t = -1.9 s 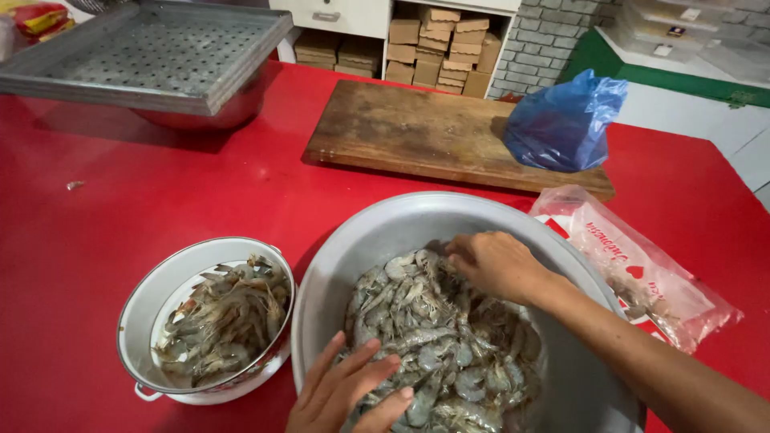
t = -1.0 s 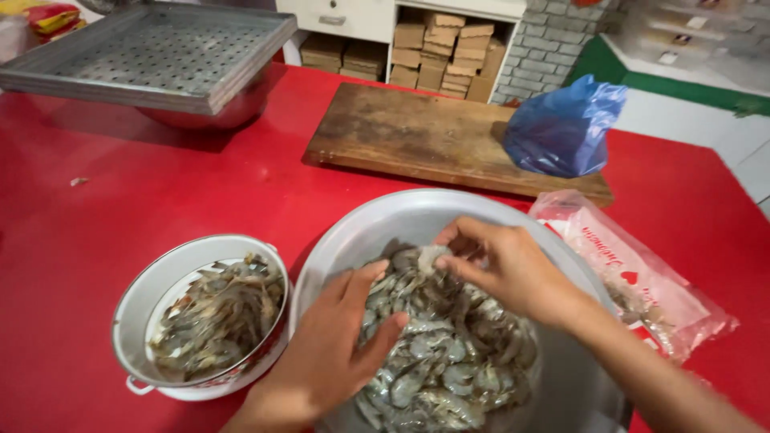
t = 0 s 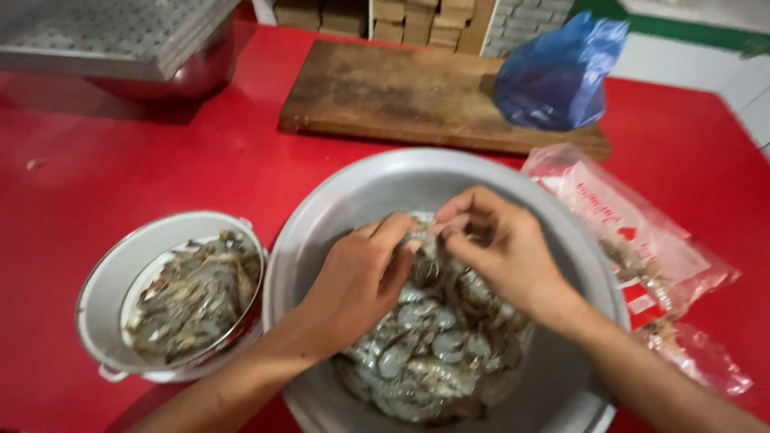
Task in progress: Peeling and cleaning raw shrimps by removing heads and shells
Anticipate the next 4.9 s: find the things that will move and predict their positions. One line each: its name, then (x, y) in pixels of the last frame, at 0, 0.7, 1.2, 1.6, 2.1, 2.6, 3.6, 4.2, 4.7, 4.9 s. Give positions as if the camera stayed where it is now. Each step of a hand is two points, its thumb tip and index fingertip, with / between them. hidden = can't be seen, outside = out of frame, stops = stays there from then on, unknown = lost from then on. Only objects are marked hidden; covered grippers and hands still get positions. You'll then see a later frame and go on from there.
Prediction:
grey raw shrimp: (423, 238) (413, 241) (414, 250) (414, 254) (411, 250) (410, 256) (406, 247) (409, 240) (402, 247) (401, 244)
left hand: (412, 249)/(417, 239) (410, 248)/(417, 237) (403, 259)/(406, 248) (408, 262)/(414, 250) (406, 259)/(416, 248) (415, 265)/(413, 251) (415, 258)/(412, 251) (416, 256)/(412, 244) (410, 263)/(411, 252) (406, 257)/(408, 244)
right hand: (445, 237)/(438, 217) (428, 250)/(423, 223) (439, 258)/(428, 245) (434, 256)/(427, 250) (427, 257)/(423, 246) (430, 259)/(430, 252) (433, 255)/(426, 245) (429, 257)/(426, 244) (438, 264)/(431, 256) (430, 261)/(427, 249)

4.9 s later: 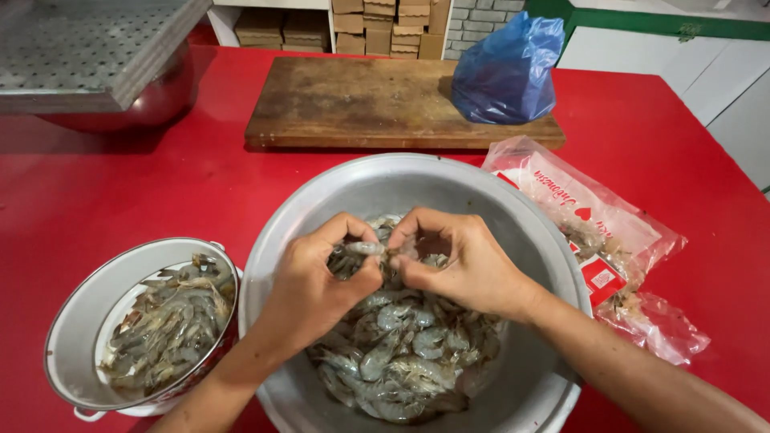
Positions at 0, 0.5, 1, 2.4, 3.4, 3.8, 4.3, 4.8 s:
grey raw shrimp: (367, 249) (367, 255) (362, 253) hidden (347, 310) (357, 325) (358, 314) (366, 298)
left hand: (373, 261)/(374, 248) (375, 270)/(370, 257) (370, 268)/(368, 259) (381, 311)/(382, 292) (364, 321)/(357, 319) (356, 334)/(359, 329) (362, 323)/(356, 316) (359, 310)/(370, 306)
right hand: (397, 263)/(392, 252) (389, 274)/(396, 267) (400, 271)/(395, 259) (367, 307)/(368, 279) (434, 307)/(431, 299) (667, 229)/(663, 231) (649, 259)/(641, 247) (677, 281)/(677, 274)

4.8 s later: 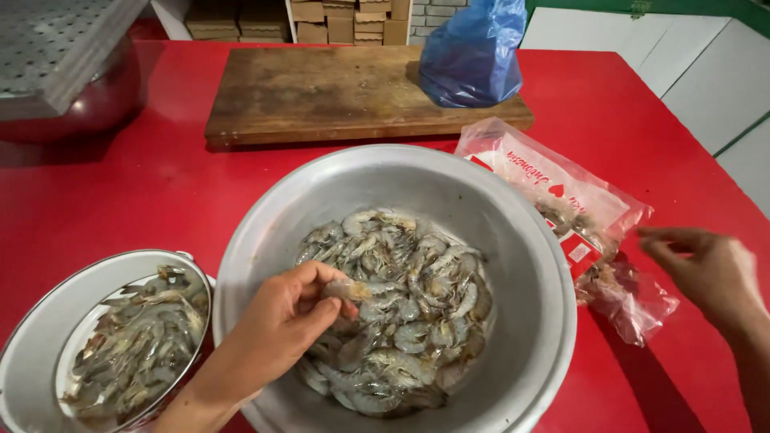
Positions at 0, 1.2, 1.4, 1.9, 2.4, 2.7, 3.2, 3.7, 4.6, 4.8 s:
grey raw shrimp: (345, 290) (392, 307) (390, 294) (365, 279) (367, 269) (370, 278) (372, 294) (364, 280) (349, 281) (350, 280)
left hand: (339, 303)/(350, 298) (385, 298)/(375, 326) (378, 293)/(386, 279) (375, 295)/(355, 321) (362, 300)/(368, 291) (365, 304)/(376, 299) (369, 304)/(373, 302) (364, 297)/(367, 306) (363, 289)/(364, 295) (356, 288)/(358, 295)
right hand: (641, 245)/(640, 239) (401, 299)/(386, 297) (402, 285)/(395, 277) (383, 286)/(381, 270) (379, 276)/(371, 258) (381, 287)/(375, 267) (395, 291)/(384, 281) (390, 274)/(371, 271) (367, 291)/(363, 287) (371, 288)/(368, 286)

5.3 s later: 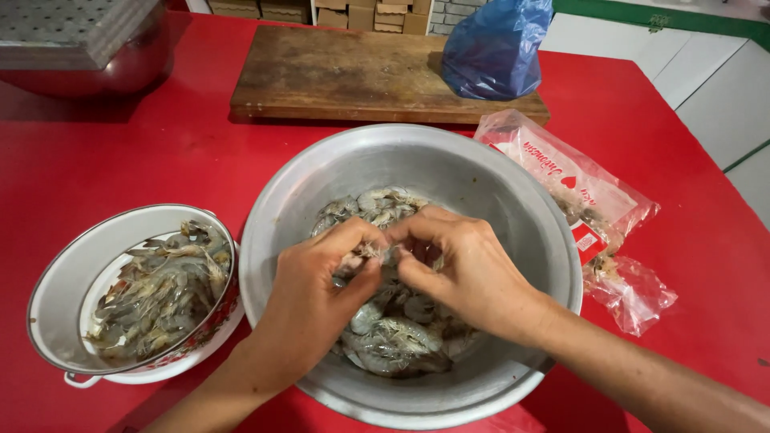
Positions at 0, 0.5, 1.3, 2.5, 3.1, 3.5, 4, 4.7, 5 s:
grey raw shrimp: (379, 254) (371, 253) (368, 257) (384, 257) (391, 275) (385, 274) (387, 269) (416, 288) (294, 240)
left hand: (384, 254)/(383, 261) (383, 271)/(382, 256) (376, 271)/(378, 263) (386, 240)/(375, 247) (378, 240)/(383, 244) (384, 253)/(387, 257) (385, 254)/(378, 259) (397, 277)/(409, 282) (258, 228)/(259, 209)
right hand: (405, 260)/(384, 249) (394, 262)/(401, 253) (407, 248)/(401, 252) (413, 236)/(401, 237) (402, 259)/(391, 241) (403, 256)/(402, 255) (405, 258)/(400, 247) (406, 264)/(402, 256) (605, 184)/(594, 190)

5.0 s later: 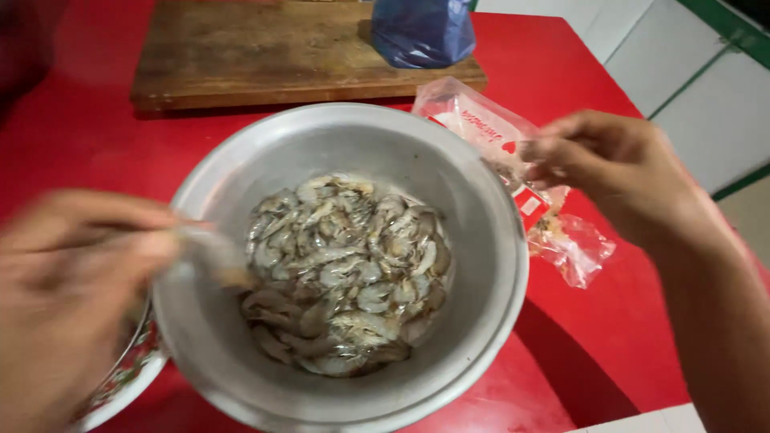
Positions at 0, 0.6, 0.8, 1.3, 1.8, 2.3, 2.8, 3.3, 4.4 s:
grey raw shrimp: (214, 253) (38, 305) hidden hidden hidden hidden hidden hidden hidden
grey raw shrimp: hidden hidden hidden hidden (345, 222) (334, 219) (316, 230) (308, 239) (342, 240)
left hand: (164, 246)/(164, 224) (25, 305)/(21, 294) (68, 266)/(46, 252) (300, 248)/(309, 260) (330, 240)/(313, 250) (327, 197)/(333, 227) (326, 238)/(325, 242) (327, 231)/(313, 256) (332, 243)/(324, 239)
right hand: (540, 149)/(531, 155) (557, 189)/(557, 184) (547, 198)/(555, 198) (615, 186)/(625, 165) (431, 210)/(418, 202) (354, 236)/(353, 213) (337, 223)/(336, 210) (337, 231)/(323, 211) (351, 221)/(349, 229)

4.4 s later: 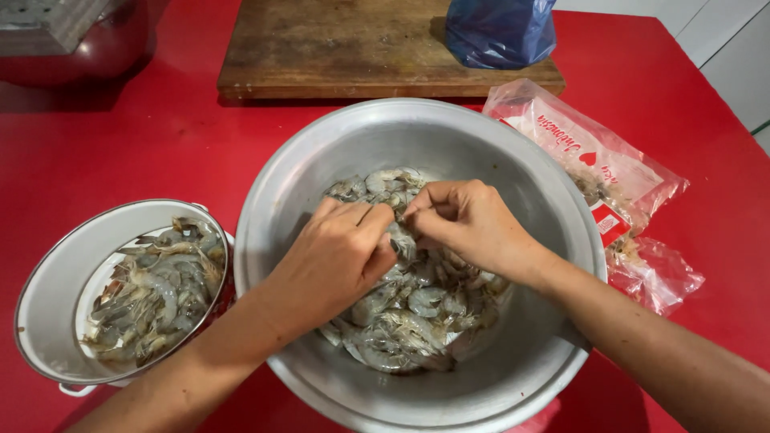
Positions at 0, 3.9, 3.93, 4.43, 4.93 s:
grey raw shrimp: (402, 238) (395, 253) (394, 250) (411, 245) (409, 243)
left hand: (392, 240)/(385, 235) (55, 299)/(38, 251) (61, 281)/(52, 235) outside outside
right hand: (412, 220)/(409, 227) (416, 241)/(413, 244) (417, 240)/(414, 243) (432, 236)/(427, 237) (430, 238)/(427, 237)

